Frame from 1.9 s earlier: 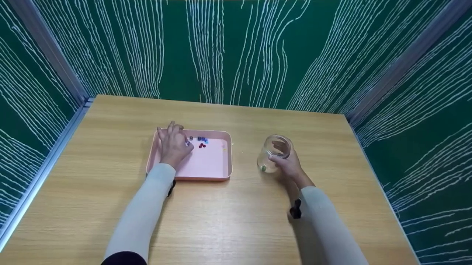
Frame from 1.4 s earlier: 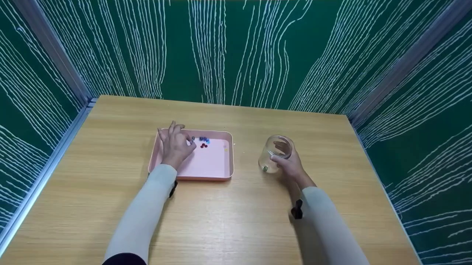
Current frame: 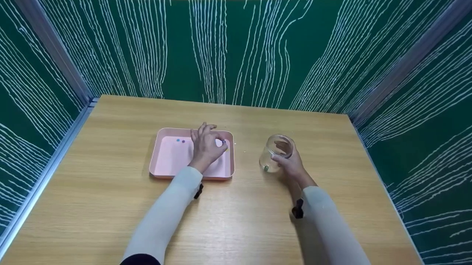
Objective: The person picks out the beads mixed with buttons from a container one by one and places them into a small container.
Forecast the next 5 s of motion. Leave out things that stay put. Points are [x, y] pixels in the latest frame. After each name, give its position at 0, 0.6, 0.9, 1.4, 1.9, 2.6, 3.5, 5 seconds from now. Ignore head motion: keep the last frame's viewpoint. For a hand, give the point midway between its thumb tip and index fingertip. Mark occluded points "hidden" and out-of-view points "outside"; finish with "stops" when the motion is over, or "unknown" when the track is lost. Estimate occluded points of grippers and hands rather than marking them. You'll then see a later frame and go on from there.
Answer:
purple bead: [224, 141] [238, 141] [241, 141] [246, 141] [252, 141] [259, 141] [268, 140] [273, 145]
left hand: [234, 141] [247, 141] [250, 141] [256, 141] [262, 141] [269, 140] [278, 140] [282, 144]

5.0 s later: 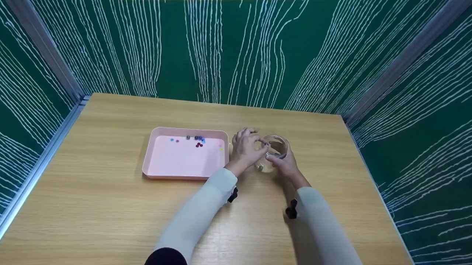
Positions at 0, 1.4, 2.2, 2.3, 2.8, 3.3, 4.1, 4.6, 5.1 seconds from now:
purple bead: [268, 145] [265, 170] stops
left hand: [277, 143] [275, 143] [273, 142] [272, 142] [268, 138] [257, 137] [239, 138] [225, 138] [212, 138]

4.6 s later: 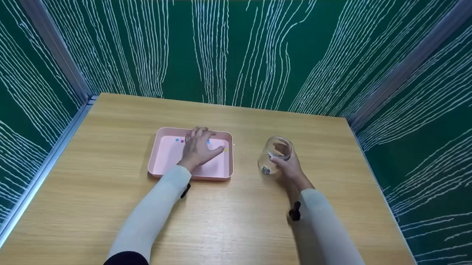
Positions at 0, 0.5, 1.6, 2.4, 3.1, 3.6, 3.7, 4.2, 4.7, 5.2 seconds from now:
left hand: [229, 139] [217, 139] [209, 141] [208, 142] stops

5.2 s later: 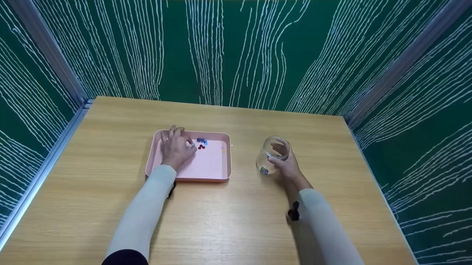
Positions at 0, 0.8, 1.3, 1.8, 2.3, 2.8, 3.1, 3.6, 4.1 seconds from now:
gray bead: [192, 144] [193, 141] [194, 141] [201, 141] [208, 142] [216, 143] [224, 144] [235, 146] [244, 147]
left hand: [203, 144] [203, 141] [204, 140] [212, 140] [218, 141] [226, 141] [233, 142] [244, 146] [253, 146]

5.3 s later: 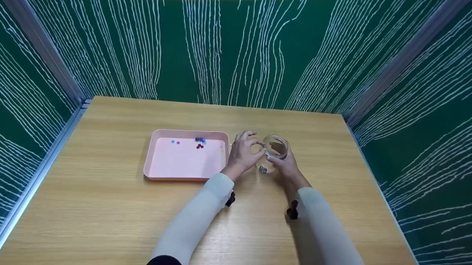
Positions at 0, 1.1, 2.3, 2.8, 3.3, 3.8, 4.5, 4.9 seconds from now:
left hand: [274, 146] [277, 145] [276, 145] [272, 144] [269, 143] [264, 141] [250, 141] [238, 143]

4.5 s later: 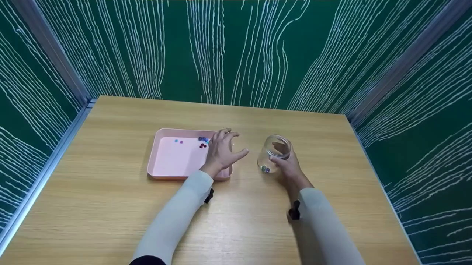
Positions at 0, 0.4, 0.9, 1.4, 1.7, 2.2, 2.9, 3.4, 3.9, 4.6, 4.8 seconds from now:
left hand: [253, 141] [240, 143] [226, 143] [217, 142] [216, 142] [211, 139] [210, 138] [210, 138] [205, 137] stops

